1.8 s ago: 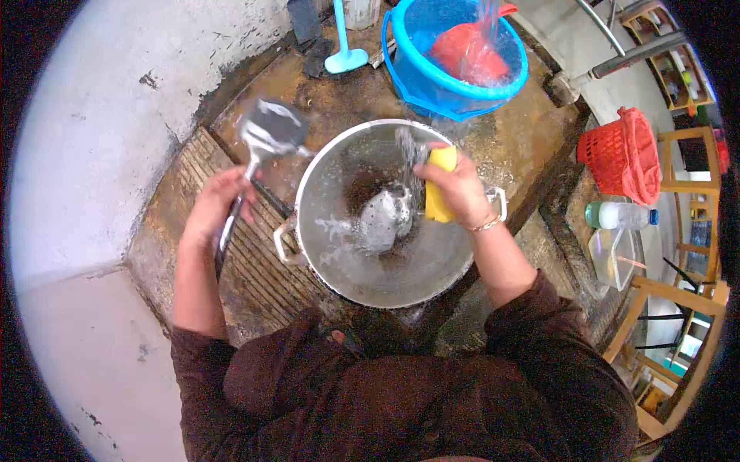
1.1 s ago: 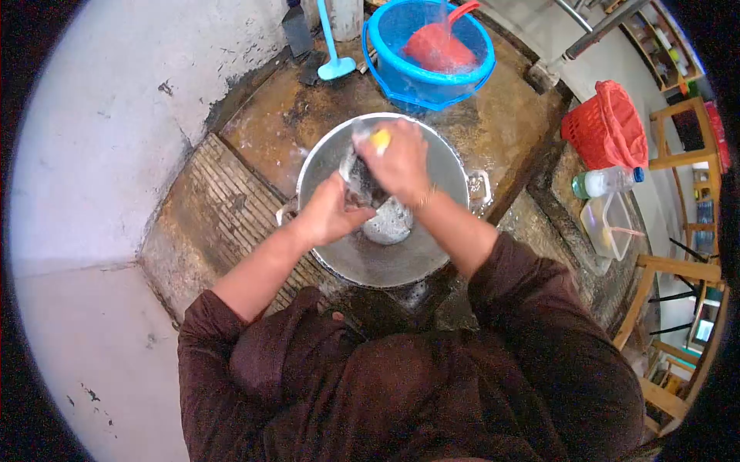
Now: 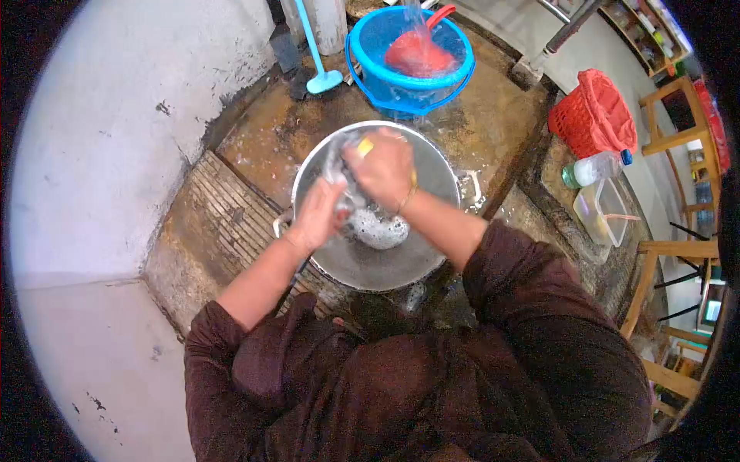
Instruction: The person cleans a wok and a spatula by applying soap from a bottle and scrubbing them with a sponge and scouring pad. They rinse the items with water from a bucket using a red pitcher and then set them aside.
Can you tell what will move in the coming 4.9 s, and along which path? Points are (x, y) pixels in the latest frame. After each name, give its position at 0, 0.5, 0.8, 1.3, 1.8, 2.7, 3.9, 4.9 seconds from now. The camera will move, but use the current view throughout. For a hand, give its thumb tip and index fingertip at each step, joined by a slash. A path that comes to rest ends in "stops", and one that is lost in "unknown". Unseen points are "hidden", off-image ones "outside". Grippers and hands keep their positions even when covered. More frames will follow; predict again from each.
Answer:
long metal spatula: (321, 214) (308, 218) (316, 210) (286, 204) (289, 192) (286, 200) (236, 151) (242, 190)
yellow sponge: (367, 149) (369, 150) (334, 149) (389, 175) (358, 140) (330, 120) (352, 225) (420, 215)
steel wool scouring pad: (341, 156) (352, 155) (311, 146) (367, 181) (348, 121) (336, 96) (328, 230) (417, 189)
left hand: (341, 178)/(343, 187) (315, 165)/(329, 188) (334, 209)/(331, 201) (326, 190)/(322, 164) (299, 163)/(310, 165) (272, 151)/(308, 184) (204, 116)/(219, 125) (252, 190)/(243, 194)
right hand: (345, 154)/(361, 152) (348, 152)/(364, 155) (313, 146)/(331, 133) (346, 153)/(355, 150) (334, 135)/(352, 114) (326, 115)/(329, 105) (308, 221)/(318, 215) (414, 214)/(417, 186)

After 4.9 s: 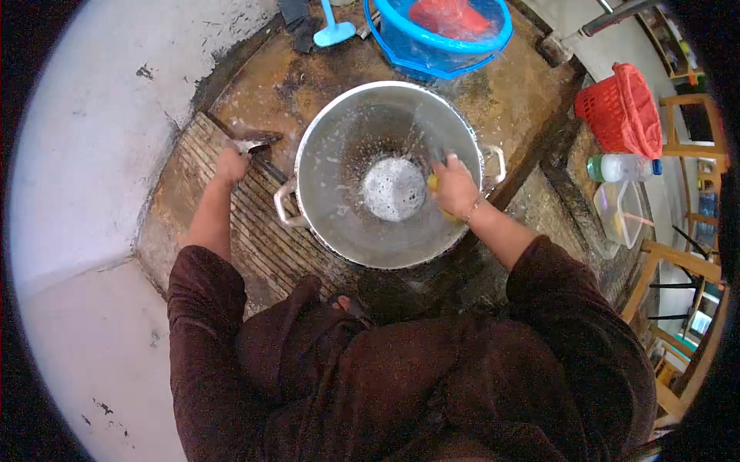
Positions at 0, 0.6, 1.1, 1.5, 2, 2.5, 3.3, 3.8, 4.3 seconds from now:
large metal wok: (390, 176) (387, 171) (388, 164) (389, 167) (394, 165) (384, 178) (390, 191) (405, 193) (405, 193)
yellow sponge: (438, 191) (376, 171) (444, 168) (324, 202) (357, 243) (462, 155) (469, 204) (552, 197) (609, 249)
steel wool scouring pad: (437, 162) (375, 142) (406, 150) (328, 155) (348, 221) (438, 116) (495, 147) (545, 181) (484, 174)
left hand: (248, 155)/(238, 159) (312, 171)/(304, 185) (314, 156)/(303, 164) (315, 149)/(302, 164) (324, 152)/(301, 167) (299, 173)/(292, 166) (414, 246)/(407, 211) (470, 261)/(463, 221) (501, 171)/(479, 151)
right hand: (432, 189)/(437, 158) (353, 161)/(377, 135) (410, 158)/(422, 130) (313, 164)/(327, 158) (356, 240)/(352, 216) (423, 149)/(429, 122) (459, 207)/(457, 200) (555, 180)/(551, 181) (620, 250)/(613, 232)

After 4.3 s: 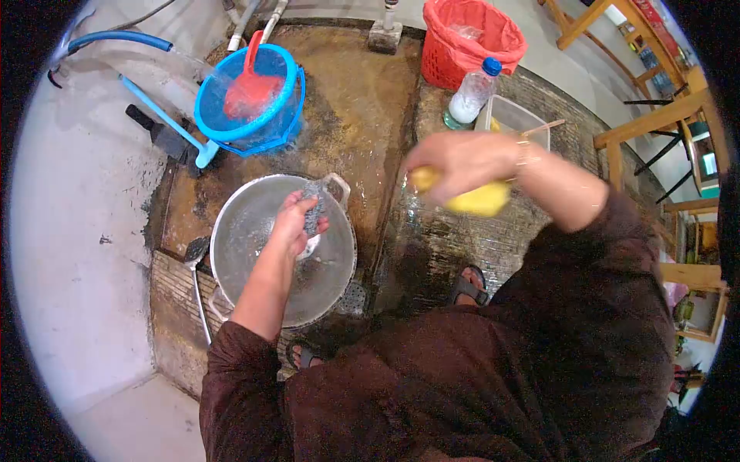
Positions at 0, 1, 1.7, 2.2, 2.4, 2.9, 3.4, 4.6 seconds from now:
large metal wok: (283, 251) (283, 251) (280, 251) (245, 245) (240, 259) (241, 249) (239, 262) (239, 246)
yellow sponge: (465, 193) (508, 129) stops
steel wool scouring pad: (312, 208) (318, 216) (345, 187) (303, 188) (234, 200) (243, 166) (203, 216) (241, 162)
left hand: (317, 198)/(306, 191) (312, 206)/(314, 197) (343, 293)/(338, 281) (214, 229)/(215, 235) (192, 236)/(201, 237) (175, 232)/(187, 239) (162, 240)/(175, 243) (178, 234)/(186, 251)
right hand: (435, 196)/(427, 182) (493, 118)/(504, 118) (337, 196)/(354, 171) (299, 168)/(311, 174) (230, 204)/(241, 183) (242, 167)/(253, 174) (205, 227)/(208, 223) (238, 165)/(242, 169)

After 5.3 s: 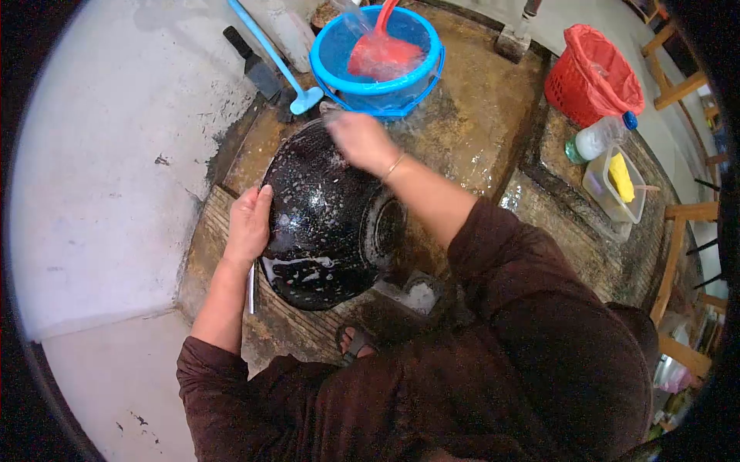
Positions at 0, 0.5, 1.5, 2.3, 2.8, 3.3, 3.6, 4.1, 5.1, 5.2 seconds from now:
large metal wok: (331, 215) (324, 214) (314, 218) (319, 227) (310, 222) (310, 219) (312, 214) (315, 211) (329, 194) (326, 201)
steel wool scouring pad: (332, 115) (350, 130) (280, 250) (398, 205) (344, 169) (288, 155) (340, 126) (346, 125) (261, 197) (299, 224)
left hand: (267, 186)/(276, 202) (254, 181)/(265, 189) (237, 193)/(248, 192) (232, 204)/(246, 207) (234, 193)/(246, 201) (238, 191)/(250, 195) (248, 192)/(261, 193) (250, 197)/(261, 205) (245, 161)/(249, 167) (240, 171)/(242, 177)
right hand: (335, 130)/(332, 133) (345, 139)/(345, 137) (292, 272)/(281, 250) (397, 202)/(398, 198) (337, 167)/(341, 167) (284, 172)/(289, 165) (335, 133)/(339, 134) (345, 129)/(345, 132) (268, 226)/(268, 204) (314, 252)/(303, 225)

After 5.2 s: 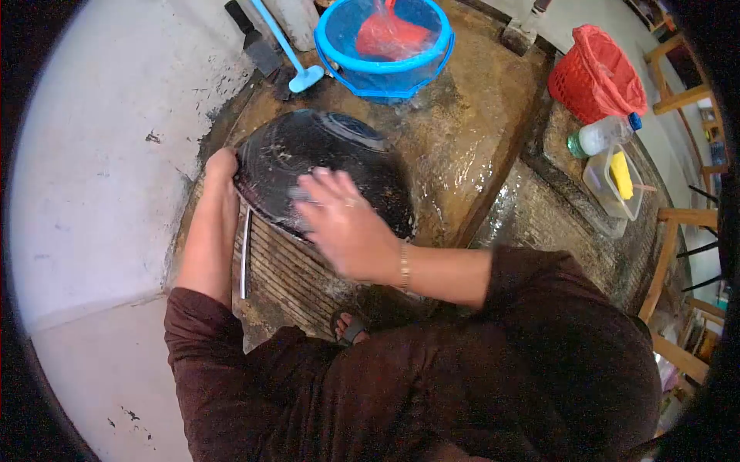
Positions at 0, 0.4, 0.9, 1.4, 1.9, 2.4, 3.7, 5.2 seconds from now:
large metal wok: (324, 181) (317, 198) (318, 186) (318, 188) (318, 189) (326, 173) (321, 159) (353, 155)
steel wool scouring pad: (303, 202) (398, 173) (348, 134) (398, 161) (398, 154) (309, 101) (285, 123) (319, 87)
red plastic water dipper: (393, 36) (393, 36) (393, 36) (393, 36) (393, 36) (393, 36) (381, 42) (303, 13)
left hand: (235, 148)/(237, 155) (231, 178)/(228, 188) (225, 170)/(233, 175) (223, 190)/(226, 188) (234, 164)/(237, 169) (260, 127)/(270, 121) (275, 98)/(263, 110) (319, 62)/(319, 62)
right hand: (318, 233)/(307, 203) (395, 173)/(393, 173) (342, 141)/(345, 140) (393, 165)/(393, 164) (393, 147)/(401, 150) (294, 81)/(297, 81) (408, 34)/(410, 31) (335, 62)/(358, 49)

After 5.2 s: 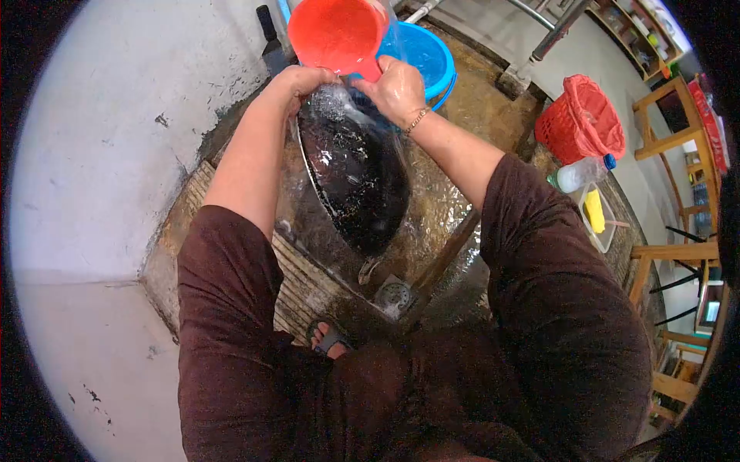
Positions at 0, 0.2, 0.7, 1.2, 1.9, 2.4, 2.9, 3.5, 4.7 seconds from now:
large metal wok: (354, 171) (366, 169) (384, 164) (351, 171) (331, 182) (341, 205) (354, 212) stops
steel wool scouring pad: (338, 104) (347, 100) (365, 98) (360, 119) hidden hidden (393, 252) (353, 190) (405, 174)
red plastic water dipper: (338, 35) (341, 32) (352, 35) (377, 35) (389, 68) (398, 59) (375, 122) (376, 112) (389, 118)
left hand: (342, 81)/(341, 81) (352, 78)/(354, 78) (346, 78)/(349, 66) (349, 97)/(349, 84) (335, 220)/(340, 216) (355, 269)/(365, 263) (383, 242)/(386, 239) (362, 163)/(362, 160) (412, 159)/(408, 155)
right hand: (357, 84)/(378, 77) (370, 80)/(391, 72) (394, 78)/(419, 70) (417, 76)/(423, 71) (395, 82)/(412, 89) (406, 98)/(411, 100) (402, 172)/(404, 171) (400, 169)/(410, 164) (403, 188)/(398, 177)

